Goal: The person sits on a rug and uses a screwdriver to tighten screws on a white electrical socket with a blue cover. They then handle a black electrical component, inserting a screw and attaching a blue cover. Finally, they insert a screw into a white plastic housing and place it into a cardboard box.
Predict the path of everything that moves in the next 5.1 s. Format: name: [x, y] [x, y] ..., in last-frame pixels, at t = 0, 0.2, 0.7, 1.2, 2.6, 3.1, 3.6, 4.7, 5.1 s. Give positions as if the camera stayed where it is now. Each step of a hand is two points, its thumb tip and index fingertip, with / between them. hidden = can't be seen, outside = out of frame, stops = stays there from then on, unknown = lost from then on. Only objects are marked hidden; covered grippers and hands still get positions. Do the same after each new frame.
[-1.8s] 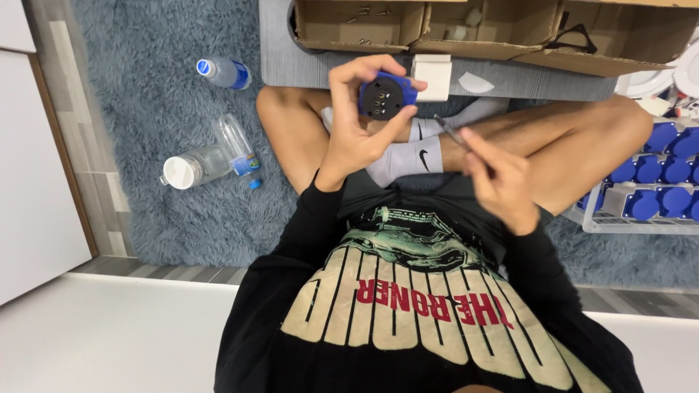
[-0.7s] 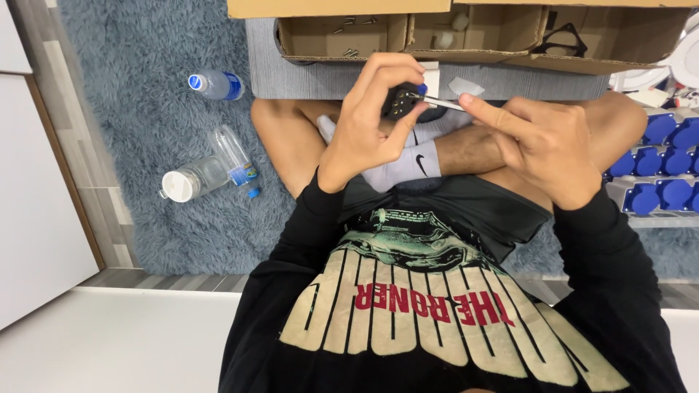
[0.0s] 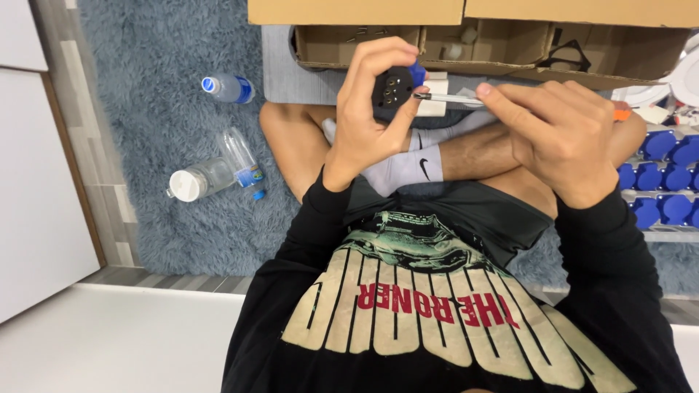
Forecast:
blue socket insert with black terminal back: [399, 86] [408, 86] [414, 89] [407, 86] [401, 88] [395, 86] [392, 93] [401, 94] [395, 91]
orange-handled screwdriver: [522, 106] [527, 109] [532, 104] [513, 106] [509, 109] [507, 107] [502, 111] [509, 113] [505, 107]
left hand: [414, 85]/[411, 62] [425, 87]/[423, 61] [431, 94]/[429, 63] [416, 86]/[420, 61] [410, 92]/[414, 66] [403, 93]/[409, 64] [407, 89]/[406, 69] [417, 98]/[415, 72] [412, 90]/[406, 68]
right hand: [514, 87]/[480, 90] [516, 90]/[484, 94] [517, 86]/[479, 88] [487, 91]/[468, 93] [474, 94]/[460, 102] [469, 90]/[455, 97] [466, 94]/[451, 102] [463, 96]/[457, 97] [465, 98]/[461, 91]

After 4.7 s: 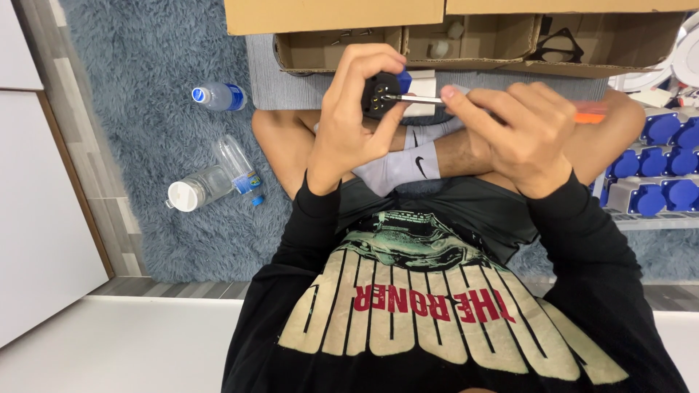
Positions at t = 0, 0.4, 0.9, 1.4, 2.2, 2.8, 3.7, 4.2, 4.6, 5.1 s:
blue socket insert with black terminal back: [386, 93] [378, 91] [389, 92] [389, 85] [416, 97] [425, 115] [425, 97] [426, 87] [431, 78] [432, 77]
orange-handled screwdriver: [497, 106] [494, 100] [509, 98] [499, 93] [458, 131] [503, 133] [461, 127] [504, 88] [508, 95] [513, 86]
left hand: [403, 96]/[397, 70] [396, 88]/[388, 67] [415, 92]/[403, 68] [419, 95]/[397, 59] [391, 73]/[438, 58] [401, 83]/[447, 91] [409, 80]/[449, 67] [454, 108]/[441, 44] [435, 101]/[425, 30] [446, 108]/[429, 47]
right hand: [450, 91]/[444, 92] [453, 92]/[447, 86] [458, 80]/[451, 78] [458, 88]/[464, 79] [411, 116]/[418, 73] [440, 144]/[438, 87] [413, 128]/[433, 62] [457, 79]/[453, 41] [454, 81]/[453, 48] [456, 75]/[457, 36]

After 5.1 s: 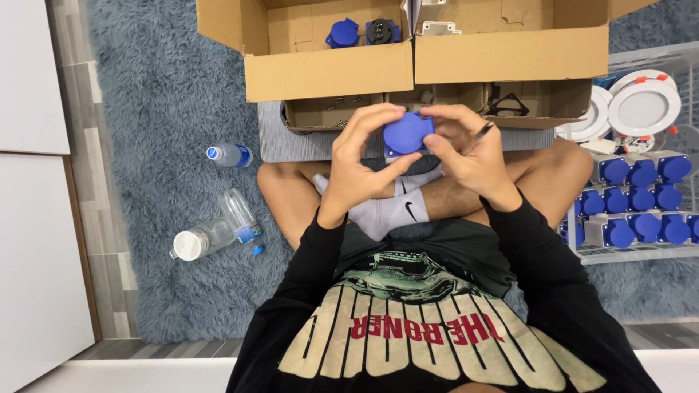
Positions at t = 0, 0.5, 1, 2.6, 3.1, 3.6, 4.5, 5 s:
orange-handled screwdriver: [472, 141] [467, 151] [470, 144] [438, 194] [423, 217] [410, 214] stops
white plastic housing: [394, 151] [394, 151] [394, 151] [394, 151] [394, 151] [394, 151] [400, 180] [391, 179]
left hand: [420, 157]/[402, 113] [395, 136]/[396, 104] [412, 153]/[402, 119] [356, 96]/[323, 102] unknown
right hand: [427, 134]/[425, 106] [420, 147]/[425, 141] [430, 133]/[430, 114] [420, 207]/[415, 193] [408, 224]/[406, 221] [403, 219]/[401, 209] [430, 174]/[433, 161] [436, 169]/[436, 169]

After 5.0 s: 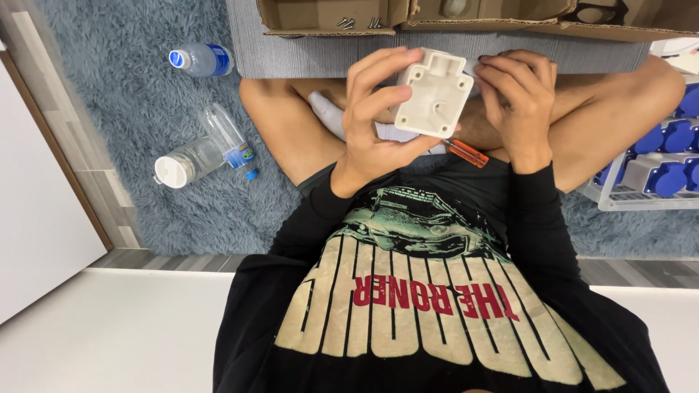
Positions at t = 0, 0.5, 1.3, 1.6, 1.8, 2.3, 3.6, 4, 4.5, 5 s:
white plastic housing: [433, 94] [402, 96] [397, 101] [399, 107] [406, 112] [415, 121] [422, 123] [421, 122] [419, 120] [422, 126]
small thin white plastic piece: [472, 68] [473, 67] [469, 68] [473, 73] [488, 67] hidden [498, 64] [495, 72] [502, 70] hidden
left hand: [452, 130]/[407, 93] [374, 139]/[401, 37] [361, 142]/[403, 44] [408, 156]/[385, 69] [433, 152]/[403, 78] [446, 148]/[409, 94] [453, 143]/[421, 92] [453, 145]/[419, 92] [451, 143]/[415, 91] [448, 161]/[417, 95]
right hand: [478, 68]/[479, 69] [479, 69]/[480, 69] [478, 70]/[479, 69] [480, 73]/[483, 69] [490, 76]/[505, 53] [438, 101]/[448, 95] [438, 96]/[438, 88] [436, 99]/[436, 92] [437, 95]/[434, 84] [470, 96]/[469, 83]

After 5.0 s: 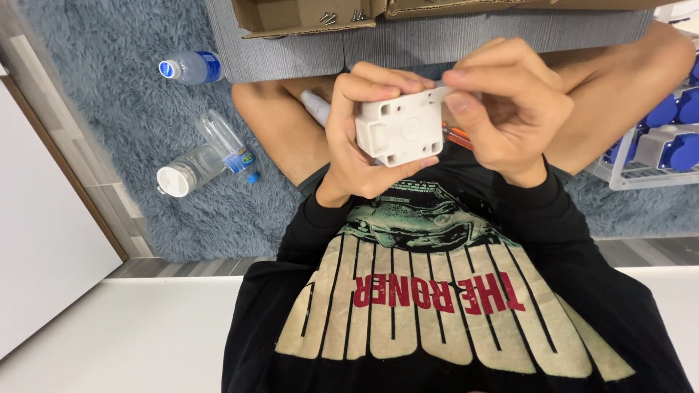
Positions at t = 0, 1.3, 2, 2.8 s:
white plastic housing: [401, 128] [398, 118] [398, 114] [399, 108]
left hand: [434, 160]/[394, 96] [430, 154]/[389, 88] [430, 149]/[391, 84] [430, 142]/[390, 81]
right hand: [452, 91]/[451, 77] [441, 126]/[436, 122] [433, 119]/[427, 115] [433, 112]/[427, 112]

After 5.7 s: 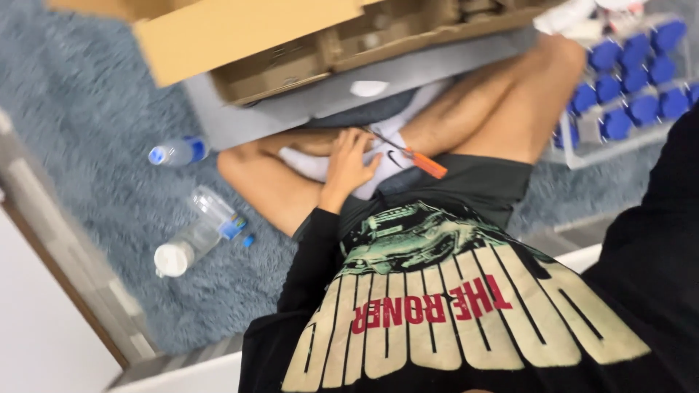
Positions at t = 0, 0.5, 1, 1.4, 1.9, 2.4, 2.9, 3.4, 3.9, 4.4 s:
orange-handled screwdriver: [406, 152] [386, 183] [389, 177] [385, 179] [370, 187] [354, 175] [360, 192] stops
small thin white plastic piece: [368, 87] [368, 87] [368, 87] [368, 87] [368, 87] [327, 139] [286, 152] stops
assembled white socket with blue cover: hidden hidden hidden [617, 149] [435, 143] [402, 130] [394, 134] [397, 138] stops
left hand: [380, 157]/[376, 139] [376, 175]/[382, 163] [379, 170]/[386, 156] [377, 171]/[383, 158] [374, 177]/[377, 169] [342, 162]/[341, 145] [322, 164]/[316, 153] [389, 148]/[396, 139] [400, 142]/[390, 140] [381, 148]/[388, 150]

